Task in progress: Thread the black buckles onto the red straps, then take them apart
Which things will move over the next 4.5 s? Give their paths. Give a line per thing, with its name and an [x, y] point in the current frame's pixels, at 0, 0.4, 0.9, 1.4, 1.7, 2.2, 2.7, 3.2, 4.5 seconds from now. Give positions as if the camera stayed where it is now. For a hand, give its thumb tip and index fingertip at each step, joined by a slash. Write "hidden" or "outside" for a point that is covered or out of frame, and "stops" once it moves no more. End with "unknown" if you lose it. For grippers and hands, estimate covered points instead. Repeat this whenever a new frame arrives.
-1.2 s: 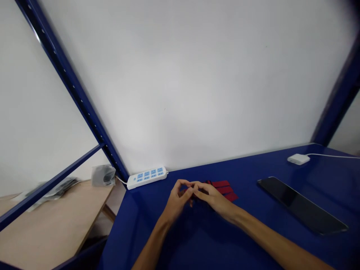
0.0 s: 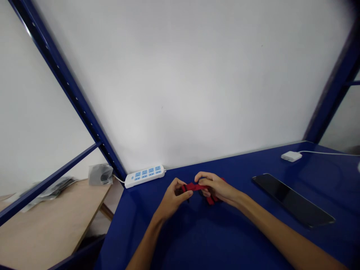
red strap: [196, 187] [193, 192] [198, 192] [221, 214] [222, 207] [225, 207] stops
red strap: [216, 182] [216, 182] [216, 182] [216, 182] [216, 182] [216, 182] [216, 182] [216, 182] [204, 184]
black buckle: hidden hidden hidden [199, 184] [199, 184] [199, 184] [199, 184] [199, 184] [198, 174]
black buckle: hidden hidden hidden [211, 215] [208, 208] [212, 215] [212, 215] [212, 215] hidden
left hand: [193, 191]/[187, 189] [197, 196]/[192, 189] [191, 191]/[194, 188] [218, 216]/[216, 214] [214, 210]/[212, 204] [211, 240]/[195, 207] unknown
right hand: [198, 181]/[198, 181] [192, 189]/[197, 195] [195, 186]/[202, 192] [228, 210]/[236, 217] [226, 202]/[227, 197] [241, 231]/[243, 201] [240, 230]/[244, 201] [235, 216]/[240, 203] [200, 172]/[201, 181]

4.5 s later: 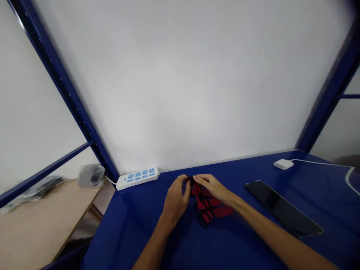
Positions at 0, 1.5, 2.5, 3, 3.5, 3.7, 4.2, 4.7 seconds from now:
red strap: [196, 191] [195, 194] [190, 181] [190, 183] [184, 175] [184, 183] [193, 192] [196, 187]
black buckle: [191, 179] hidden hidden hidden [174, 180] [182, 182] hidden hidden
left hand: [189, 183]/[191, 178] [190, 186]/[194, 183] [184, 180]/[187, 182] [191, 187]/[193, 185] [181, 176]/[178, 175] [175, 173]/[183, 174] [203, 195]/[200, 184] [198, 191]/[198, 186]
right hand: [194, 177]/[193, 186] [191, 180]/[194, 188] [192, 179]/[194, 188] [192, 180]/[193, 189] [193, 177]/[194, 186] [193, 178]/[192, 183] [192, 185]/[197, 193] [193, 180]/[202, 188]

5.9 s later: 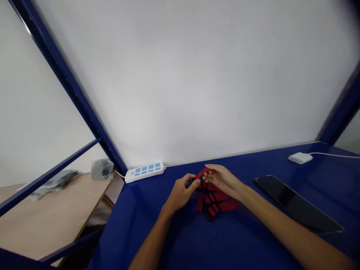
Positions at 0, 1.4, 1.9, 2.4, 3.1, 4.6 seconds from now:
red strap: [223, 207] [223, 207] [223, 207] [223, 207] [223, 207] [206, 187]
red strap: [201, 178] [184, 192] [182, 175] [193, 202] [206, 226] [197, 216]
left hand: [200, 180]/[201, 180] [185, 172]/[189, 172] [175, 163]/[181, 169] [170, 200]/[165, 202] [193, 220]/[189, 212] [199, 190]/[198, 187]
right hand: [205, 165]/[207, 170] [198, 172]/[193, 173] [189, 186]/[186, 186] [198, 194]/[208, 205] [210, 213]/[220, 223] [197, 183]/[201, 188]

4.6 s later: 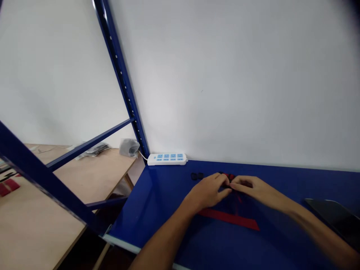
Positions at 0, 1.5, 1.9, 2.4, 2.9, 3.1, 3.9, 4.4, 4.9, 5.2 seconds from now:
red strap: [234, 191] [240, 180] [239, 177] [240, 181] [238, 170] [233, 171] [244, 183] [244, 174] [265, 169] [262, 176]
black buckle: hidden hidden hidden hidden [220, 171] [218, 170] [212, 174] [208, 176] [202, 178] hidden
black buckle: hidden hidden hidden hidden hidden hidden hidden [214, 176] [207, 179] [210, 180]
left hand: [232, 191]/[231, 187] [223, 175]/[226, 181] [220, 172]/[222, 176] [231, 185]/[228, 184] [215, 165]/[216, 167] [209, 160]/[214, 165] [239, 190]/[237, 181] [221, 180]/[217, 178] [213, 185]/[209, 179] [212, 184]/[212, 176]
right hand: [230, 184]/[232, 190] [232, 178]/[229, 186] [236, 178]/[234, 188] [231, 177]/[232, 188] [236, 174]/[233, 183] [242, 173]/[232, 176] [237, 177]/[240, 189] [245, 168]/[256, 177] [276, 158]/[290, 172] [264, 165]/[256, 178]

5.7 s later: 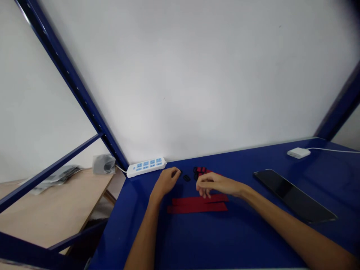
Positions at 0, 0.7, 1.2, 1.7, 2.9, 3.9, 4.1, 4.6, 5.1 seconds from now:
red strap: hidden hidden [204, 176] [201, 182] [199, 175] [188, 172] [189, 180] [197, 179] [200, 173]
black buckle: [196, 177] [196, 177] [196, 177] hidden hidden [184, 169] [186, 172] [192, 181] [189, 177]
left hand: [180, 171]/[182, 174] [184, 174]/[185, 178] [198, 190]/[196, 199] [201, 179]/[200, 175] [191, 171]/[193, 171] [180, 161]/[184, 161] [189, 165]/[194, 166] [205, 182]/[206, 175] [198, 180]/[198, 174]
right hand: [199, 184]/[199, 191] [199, 173]/[200, 180] [205, 178]/[207, 175] [198, 173]/[203, 179] [200, 170]/[199, 176] [201, 170]/[199, 174] [200, 174]/[199, 176] [199, 173]/[204, 180] [201, 166]/[209, 174]

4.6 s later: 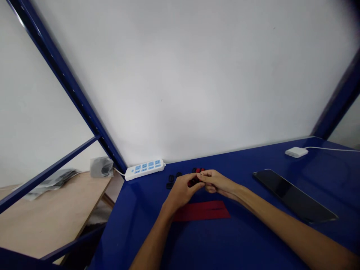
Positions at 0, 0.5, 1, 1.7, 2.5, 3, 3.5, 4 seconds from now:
red strap: [196, 181] [199, 175] [231, 153] [185, 196] [168, 206] [197, 201] stops
red strap: [199, 170] [199, 170] [199, 170] [199, 170] [199, 170] [199, 170] [203, 170] [196, 185]
black buckle: [191, 183] [188, 178] [181, 179] [182, 186] [182, 194] [182, 194] hidden hidden
left hand: [204, 183]/[205, 176] [197, 181]/[197, 176] [186, 183]/[185, 176] [173, 172]/[177, 171] [170, 183]/[167, 188] [170, 180]/[168, 187] [194, 181]/[195, 176] [195, 177]/[197, 176]
right hand: [197, 174]/[203, 182] [200, 167]/[208, 175] [235, 143]/[248, 153] [194, 190]/[199, 194] [189, 216]/[179, 212] [199, 183]/[194, 185] [200, 171]/[201, 171] [195, 174]/[198, 183]

